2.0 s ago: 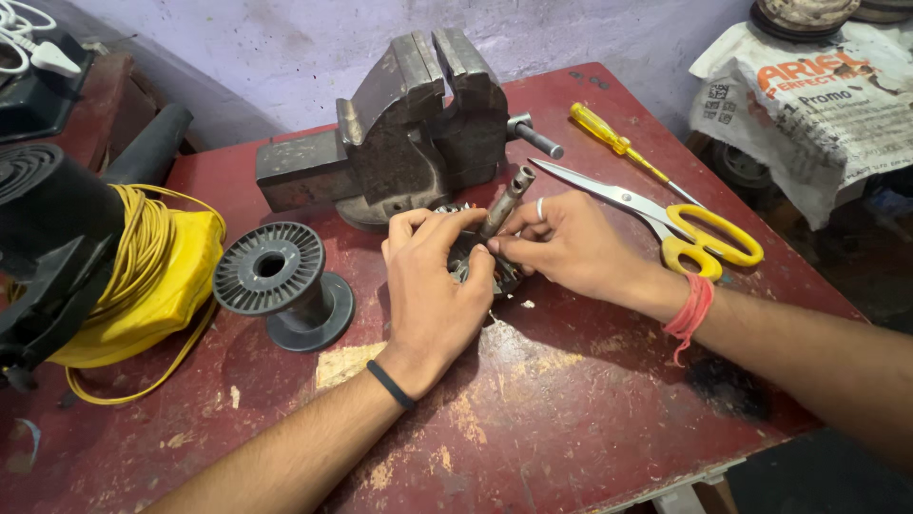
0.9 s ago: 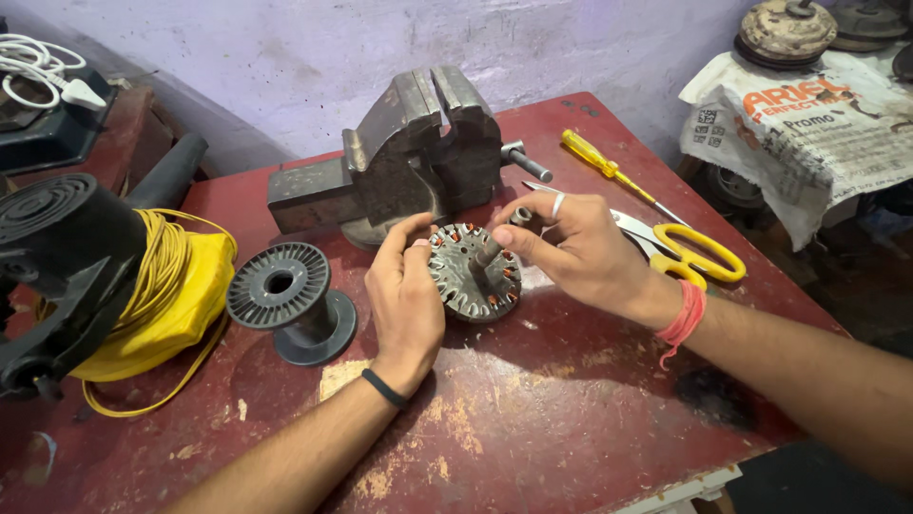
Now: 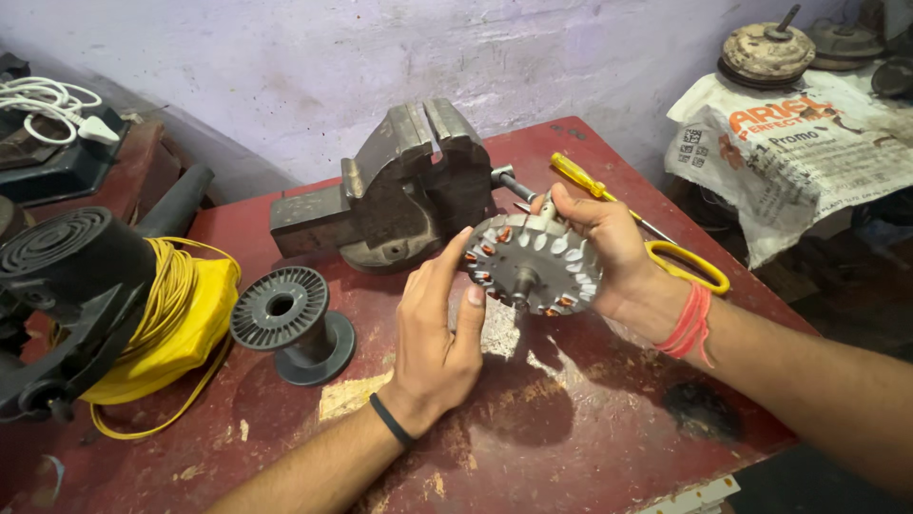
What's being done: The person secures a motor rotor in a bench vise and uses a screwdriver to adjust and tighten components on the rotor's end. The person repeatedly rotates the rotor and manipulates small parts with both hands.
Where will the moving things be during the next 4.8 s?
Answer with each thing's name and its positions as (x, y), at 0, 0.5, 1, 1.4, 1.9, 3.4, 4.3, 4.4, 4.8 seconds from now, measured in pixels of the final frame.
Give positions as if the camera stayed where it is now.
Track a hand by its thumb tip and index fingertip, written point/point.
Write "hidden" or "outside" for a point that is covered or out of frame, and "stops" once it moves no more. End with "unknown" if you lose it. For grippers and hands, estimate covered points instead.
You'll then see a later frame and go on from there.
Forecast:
round metal motor rotor with shaft and copper windings: (532, 266) (544, 275) (541, 289) (526, 294) (512, 287) (393, 291) stops
left hand: (478, 285)/(468, 228) (519, 295)/(489, 245) (524, 306)/(499, 280) (515, 308)/(493, 285) (505, 297)/(486, 277) (441, 236)/(421, 208) (469, 170)/(402, 98) (468, 174)/(403, 102) (458, 191)/(401, 117)
right hand: (561, 188)/(541, 210) (554, 200)/(533, 218) (543, 200)/(524, 227) (523, 218)/(513, 243) (515, 187)/(529, 182) (533, 191)/(543, 198) (520, 194)/(558, 205) (524, 197)/(560, 208) (525, 212)/(549, 218)

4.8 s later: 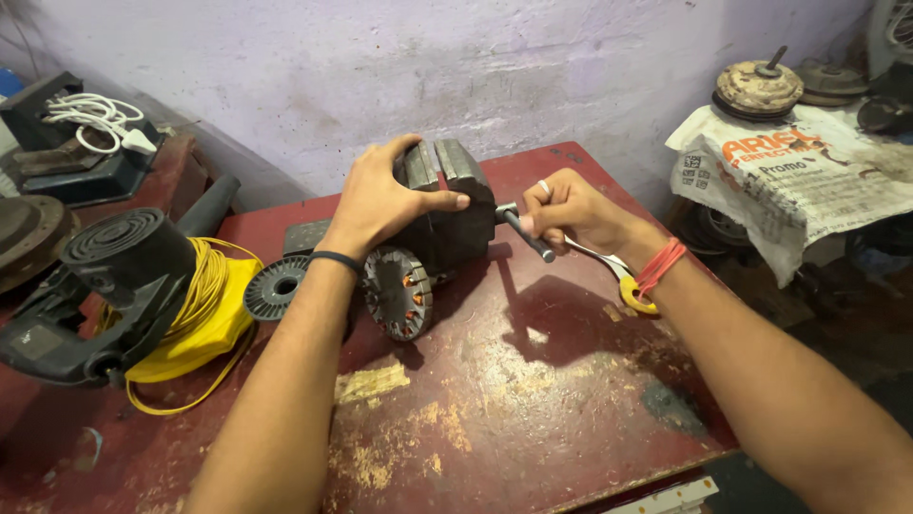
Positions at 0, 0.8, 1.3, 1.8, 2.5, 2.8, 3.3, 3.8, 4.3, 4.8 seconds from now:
right hand: (524, 227)/(546, 233) (551, 334)/(506, 191) (532, 267)/(507, 200) (518, 224)/(513, 201) (508, 101)/(490, 139) (554, 217)/(518, 214) (533, 319)/(521, 269) (542, 329)/(518, 266) (543, 320)/(535, 275) (517, 222)/(502, 187)

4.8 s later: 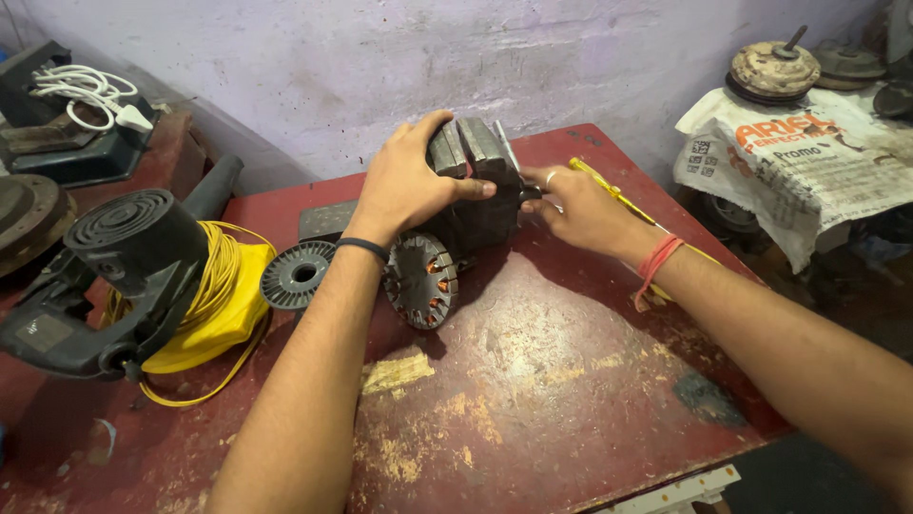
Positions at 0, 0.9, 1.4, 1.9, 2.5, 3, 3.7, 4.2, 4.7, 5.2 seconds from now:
round metal motor rotor with shaft and copper windings: (421, 278) (421, 278) (421, 278) (421, 278) (421, 278) (421, 278) (421, 278) (428, 283) (466, 295) (471, 296)
left hand: (489, 195)/(445, 115) (483, 196)/(438, 115) (482, 197)/(441, 114) (458, 126)/(438, 116) (461, 125)/(436, 120) (449, 108)/(441, 120) (452, 123)/(434, 117) (390, 236)/(367, 248) (455, 250)/(448, 245) (419, 267)/(445, 258)
right hand: (532, 208)/(517, 171) (537, 136)/(525, 162) (533, 291)/(528, 243) (528, 290)/(530, 210) (521, 196)/(506, 172) (524, 208)/(521, 179) (464, 264)/(474, 243) (454, 291)/(460, 286) (455, 290)/(455, 256) (469, 291)/(474, 287)

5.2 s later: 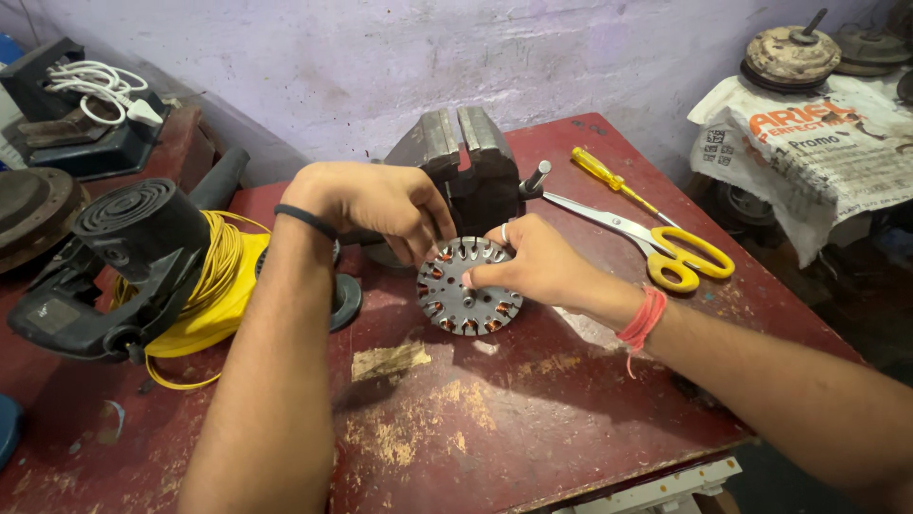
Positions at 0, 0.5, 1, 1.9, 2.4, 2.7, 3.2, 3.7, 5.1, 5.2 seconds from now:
round metal motor rotor with shaft and copper windings: (469, 286) (463, 264) (473, 229) (477, 216) (481, 196) (481, 193) (485, 196) (478, 205) stops
left hand: (420, 258)/(447, 249) (417, 251)/(450, 220) (461, 268)/(468, 211) (482, 240)/(467, 211) (487, 217)/(470, 190) (486, 215)/(468, 192) (488, 217)/(471, 198) (487, 225)/(466, 201) stops
right hand: (470, 282)/(476, 279) (471, 272)/(480, 265) (485, 243)/(485, 229) (504, 208)/(506, 168) (542, 182)/(534, 156) (541, 168)/(531, 148) (530, 109)/(511, 162) (526, 120)/(539, 183) (504, 133)/(508, 117) (504, 148)/(503, 136)

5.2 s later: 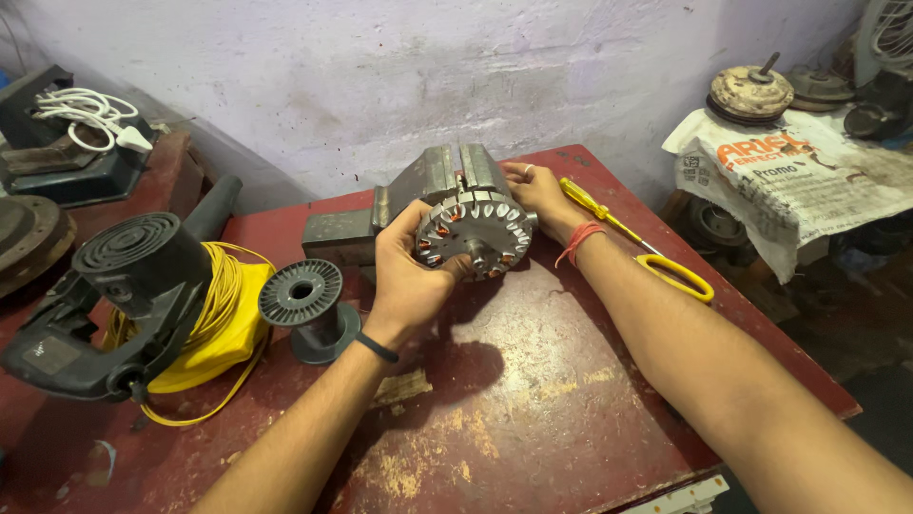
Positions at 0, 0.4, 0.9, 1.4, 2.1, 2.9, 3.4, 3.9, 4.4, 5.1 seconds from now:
right hand: (493, 175)/(491, 163) (512, 182)/(500, 184) (532, 200)/(517, 192) (564, 285)/(519, 225) (535, 162)/(523, 176) (509, 184)/(501, 149) (526, 187)/(516, 169) (548, 260)/(520, 221) (548, 254)/(524, 234) (508, 170)/(518, 155)

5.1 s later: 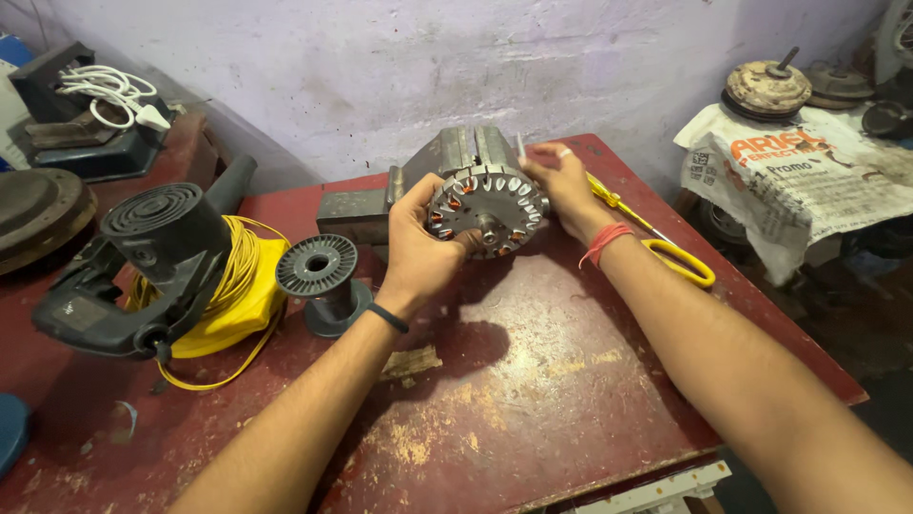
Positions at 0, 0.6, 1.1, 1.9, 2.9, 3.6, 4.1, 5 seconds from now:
right hand: (520, 159)/(529, 144) (518, 181)/(508, 181) (535, 180)/(530, 169) (535, 184)/(528, 179) (559, 265)/(536, 224) (522, 172)/(525, 166) (528, 135)/(515, 179) (503, 115)/(535, 87)

